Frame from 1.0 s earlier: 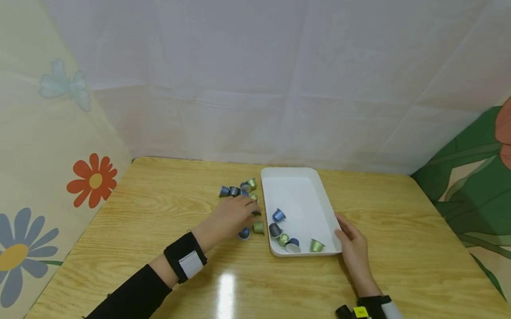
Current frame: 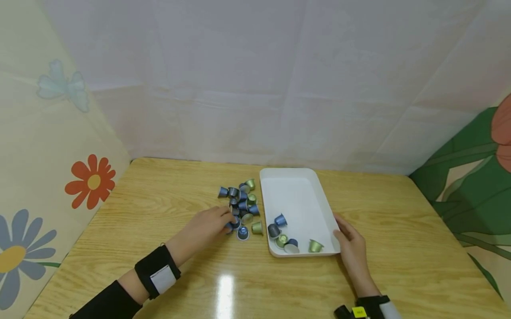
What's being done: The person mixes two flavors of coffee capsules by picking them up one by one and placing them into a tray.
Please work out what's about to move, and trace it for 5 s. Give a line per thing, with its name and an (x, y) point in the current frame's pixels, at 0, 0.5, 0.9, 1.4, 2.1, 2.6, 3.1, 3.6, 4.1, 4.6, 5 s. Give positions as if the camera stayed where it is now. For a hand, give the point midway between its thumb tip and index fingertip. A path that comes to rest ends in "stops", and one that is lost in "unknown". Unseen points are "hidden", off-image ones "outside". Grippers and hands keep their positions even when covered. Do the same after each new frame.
blue coffee capsule: (228, 228) (230, 229) (228, 232) (228, 232) (233, 226) (255, 228) (272, 232) (280, 241) (285, 246) stops
left hand: (243, 227) (242, 231) (241, 235) (240, 235) (247, 229) (270, 229) (285, 235) (295, 243) (301, 249) stops

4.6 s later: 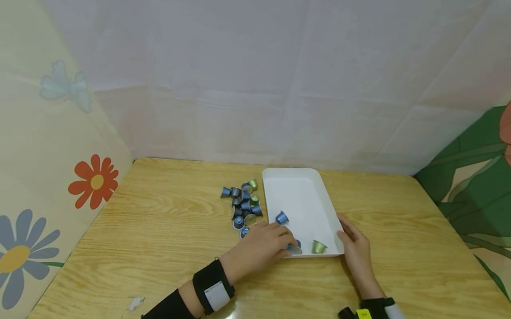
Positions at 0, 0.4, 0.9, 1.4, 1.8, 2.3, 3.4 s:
left hand: (305, 251) (305, 249) (294, 234) (281, 220) (271, 209) (256, 197) (240, 190)

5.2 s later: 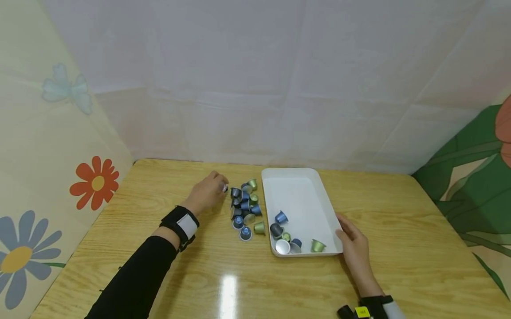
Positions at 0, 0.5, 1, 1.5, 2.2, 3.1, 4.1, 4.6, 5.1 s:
blue coffee capsule: hidden (232, 185) (245, 188) (259, 192) (288, 218) (290, 222) (287, 212) stops

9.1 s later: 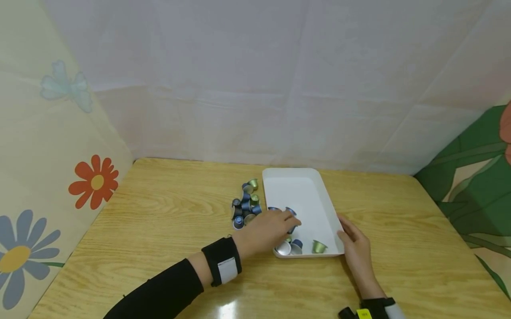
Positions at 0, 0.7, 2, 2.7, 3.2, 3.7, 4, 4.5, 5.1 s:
blue coffee capsule: (247, 235) (247, 235) (247, 235) (247, 235) (247, 235) (247, 237) (247, 239) (254, 235) (267, 230)
left hand: (305, 230) (303, 230) (288, 221) (268, 226) (262, 234) (259, 237) (260, 240) (266, 237) (281, 231)

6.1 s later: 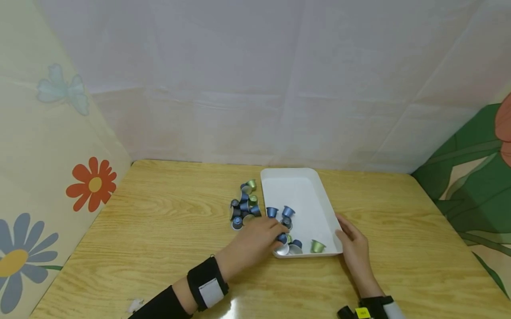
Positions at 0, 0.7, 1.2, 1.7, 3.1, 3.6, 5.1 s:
left hand: (296, 239) (296, 240) (295, 239) (287, 236) (257, 223) (251, 224) (251, 224)

